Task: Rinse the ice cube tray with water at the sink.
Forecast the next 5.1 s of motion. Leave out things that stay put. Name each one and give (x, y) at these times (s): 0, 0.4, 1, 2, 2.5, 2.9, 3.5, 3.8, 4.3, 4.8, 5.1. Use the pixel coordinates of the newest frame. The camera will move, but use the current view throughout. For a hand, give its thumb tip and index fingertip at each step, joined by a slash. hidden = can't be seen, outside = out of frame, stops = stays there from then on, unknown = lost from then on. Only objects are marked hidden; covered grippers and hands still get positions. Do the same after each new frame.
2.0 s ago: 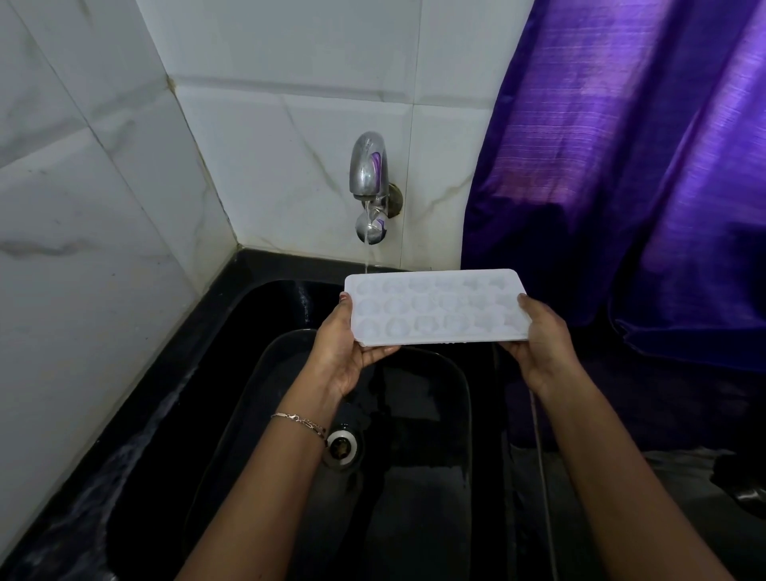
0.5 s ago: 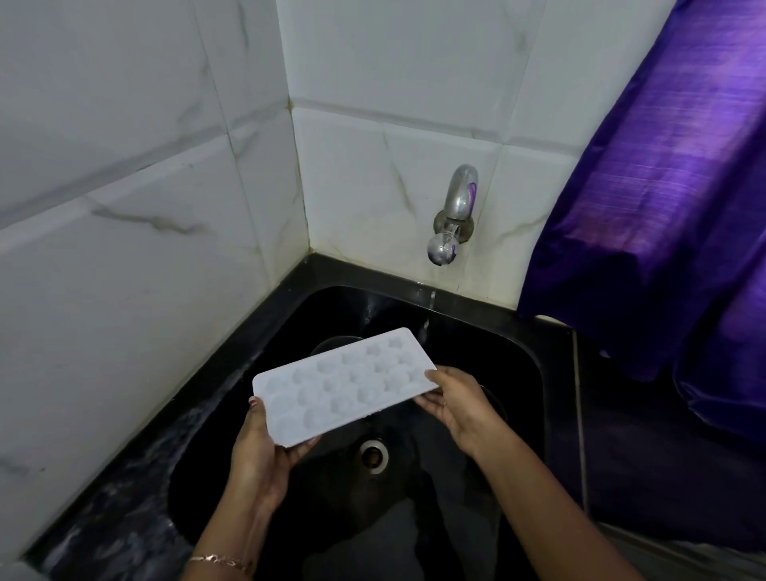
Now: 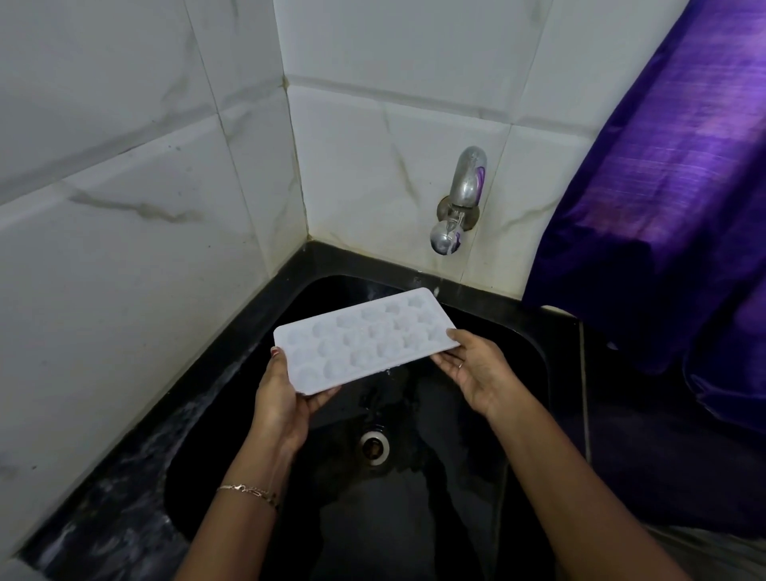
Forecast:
white ice cube tray: (365, 340) (372, 333) (377, 330) (397, 318) (397, 319) (418, 310) (418, 310) (424, 310) (453, 305) (450, 307) (460, 306)
left hand: (280, 343)/(309, 338) (286, 334)/(315, 331) (291, 331)/(318, 328) (315, 316)/(340, 316) (314, 315)/(341, 314) (334, 304)/(359, 306) (334, 303)/(359, 305) (338, 301)/(366, 304) (367, 288)/(393, 294) (363, 289)/(390, 295) (374, 288)/(399, 295)
right hand: (444, 332)/(437, 331) (450, 325)/(444, 325) (457, 324)/(451, 323) (477, 316)/(470, 316) (478, 316)/(471, 316) (496, 312)/(490, 311) (497, 312)/(490, 312) (503, 314)/(496, 314) (534, 314)/(523, 313) (530, 315)/(520, 314) (541, 315)/(531, 315)

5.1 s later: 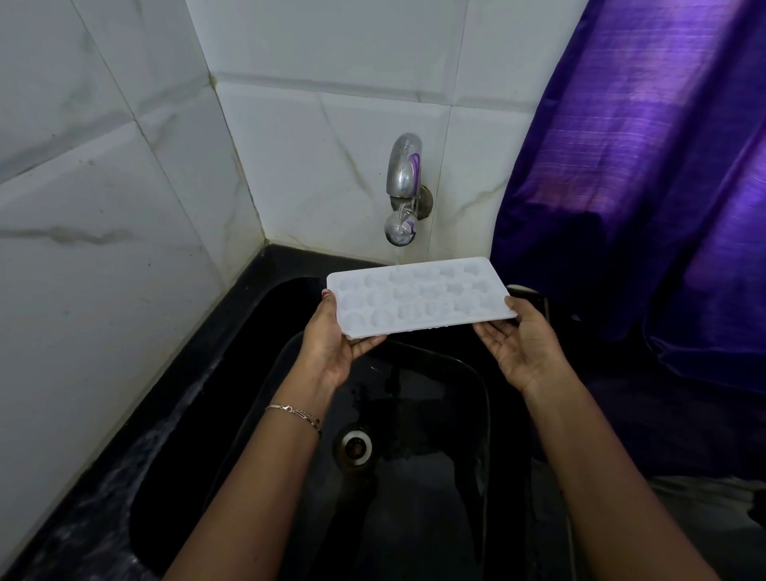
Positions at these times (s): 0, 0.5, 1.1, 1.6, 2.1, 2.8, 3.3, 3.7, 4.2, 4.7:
white ice cube tray: (420, 297) (440, 292) (437, 290) (459, 290) (462, 291) (447, 303) (337, 372) (304, 357) (320, 330) (320, 325)
left hand: (330, 288)/(357, 293) (351, 280)/(379, 285) (346, 279)/(375, 285) (369, 279)/(396, 283) (373, 276)/(401, 283) (356, 290)/(386, 296) (243, 375)/(276, 370) (211, 377)/(243, 365) (234, 349)/(264, 336) (234, 342)/(265, 331)
right hand: (500, 297)/(492, 298) (521, 295)/(514, 296) (517, 291)/(511, 293) (542, 293)/(533, 295) (545, 294)/(535, 295) (532, 304)/(520, 303) (427, 364)/(417, 363) (394, 342)/(386, 339) (408, 316)/(399, 314) (409, 310)/(400, 308)

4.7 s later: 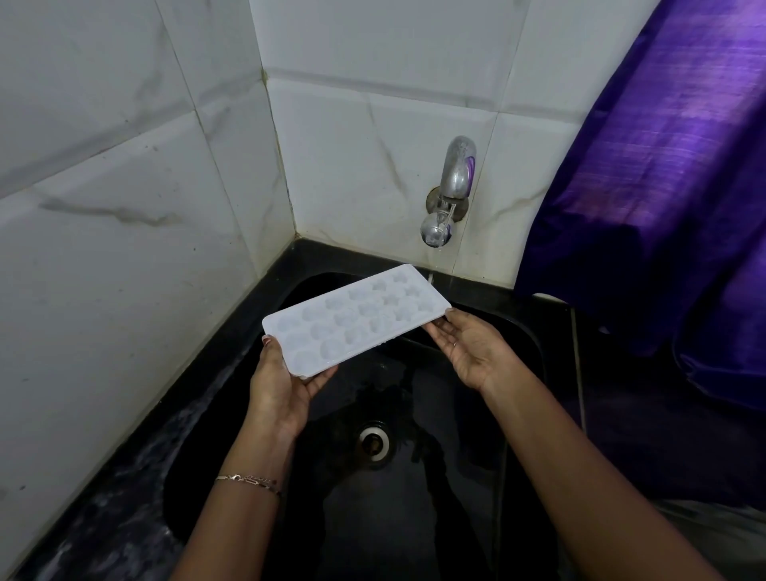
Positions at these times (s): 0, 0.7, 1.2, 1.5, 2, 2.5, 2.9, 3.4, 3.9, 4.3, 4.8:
white ice cube tray: (354, 319) (379, 304) (382, 302) (385, 302) (408, 297) (411, 295) (422, 292) (443, 283) (440, 284) (461, 284) (463, 282)
left hand: (271, 330)/(300, 321) (296, 309)/(324, 304) (299, 307)/(328, 303) (304, 307)/(329, 304) (327, 296)/(354, 295) (331, 294)/(356, 293) (341, 287)/(368, 289) (360, 273)/(387, 278) (357, 275)/(384, 280) (378, 268)/(405, 275) (380, 267)/(408, 275)
right hand: (441, 310)/(433, 308) (461, 303)/(451, 301) (465, 301)/(455, 299) (466, 301)/(458, 299) (487, 303)/(477, 300) (491, 301)/(482, 298) (503, 302)/(495, 300) (523, 295)/(512, 292) (521, 296)/(511, 294) (542, 303)/(534, 298) (544, 301)/(536, 295)

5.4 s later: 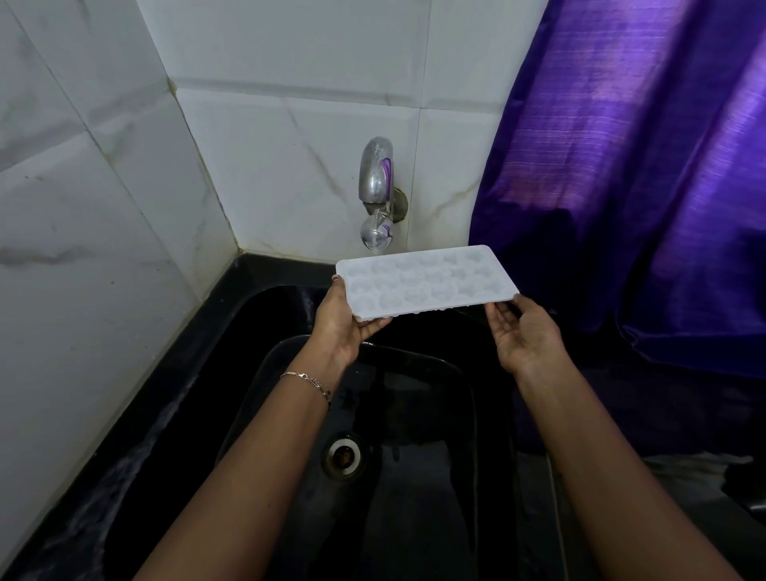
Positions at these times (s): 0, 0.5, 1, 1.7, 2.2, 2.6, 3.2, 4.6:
white ice cube tray: (426, 281) (437, 281) (410, 316) (282, 387) (281, 366) (287, 371) (344, 398) (438, 470)
left hand: (339, 275)/(370, 280) (349, 272)/(378, 278) (316, 308)/(345, 310) (158, 407)/(204, 400) (155, 387)/(197, 379) (166, 391)/(207, 382) (219, 402)/(264, 396) (306, 466)/(347, 465)
right hand: (509, 294)/(501, 292) (518, 296)/(511, 292) (502, 324)/(487, 326) (392, 253)/(390, 257) (373, 217)/(363, 227) (381, 213)/(363, 229) (427, 354)/(403, 342) (533, 432)/(502, 402)

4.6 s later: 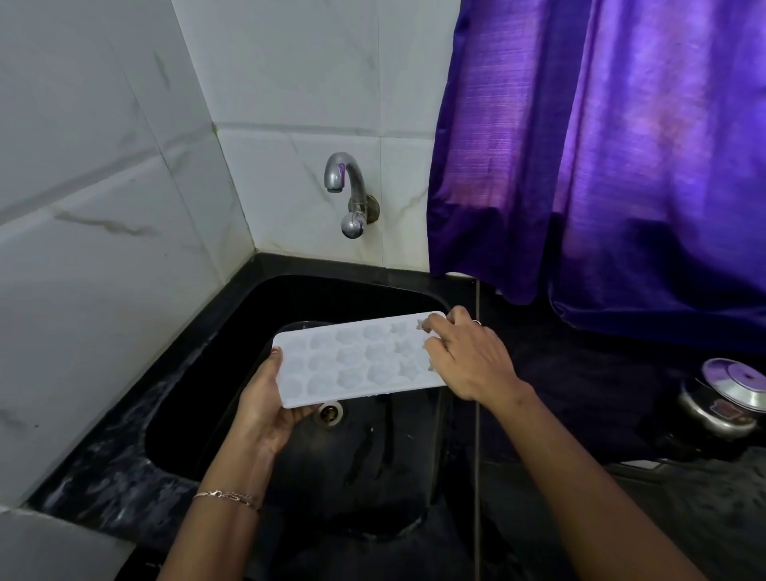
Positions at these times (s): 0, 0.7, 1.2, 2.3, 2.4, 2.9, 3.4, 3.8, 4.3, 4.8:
white ice cube tray: (369, 358) (351, 332) (350, 333) (351, 321) (351, 321) (352, 321) (361, 314) (361, 319) (365, 314) (368, 314)
left hand: (281, 346)/(308, 349) (273, 320)/(295, 320) (271, 321)/(295, 321) (261, 308)/(296, 310) (263, 307)/(297, 310) (266, 307)/(300, 309) (269, 304)/(302, 304) (269, 308)/(306, 308) (272, 303)/(305, 304) (276, 304)/(311, 305)
right hand: (433, 335)/(420, 322) (389, 311)/(377, 306) (390, 314)/(376, 309) (366, 304)/(353, 302) (366, 301)/(355, 302) (367, 302)/(352, 300) (344, 304)/(337, 298) (346, 303)/(342, 304) (349, 300)/(340, 295) (318, 299)/(318, 303)

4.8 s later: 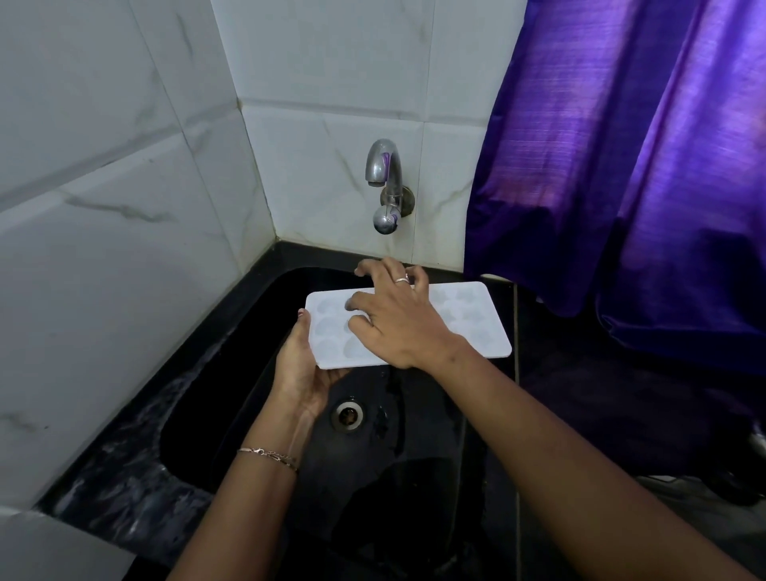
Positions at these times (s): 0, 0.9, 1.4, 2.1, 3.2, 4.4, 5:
white ice cube tray: (406, 325) (414, 318) (415, 318) (368, 321) (368, 324) (368, 330) (375, 330)
left hand: (305, 309)/(342, 311) (312, 303)/(345, 305) (314, 305)/(346, 307) (275, 312)/(304, 311) (274, 314)/(300, 313) (275, 315)/(307, 316) (291, 314)/(312, 316)
right hand: (355, 310)/(350, 310) (329, 308)/(331, 307) (336, 304)/(336, 310) (439, 307)/(436, 294) (449, 316)/(433, 317) (423, 329)/(401, 329) (402, 342)/(389, 320)

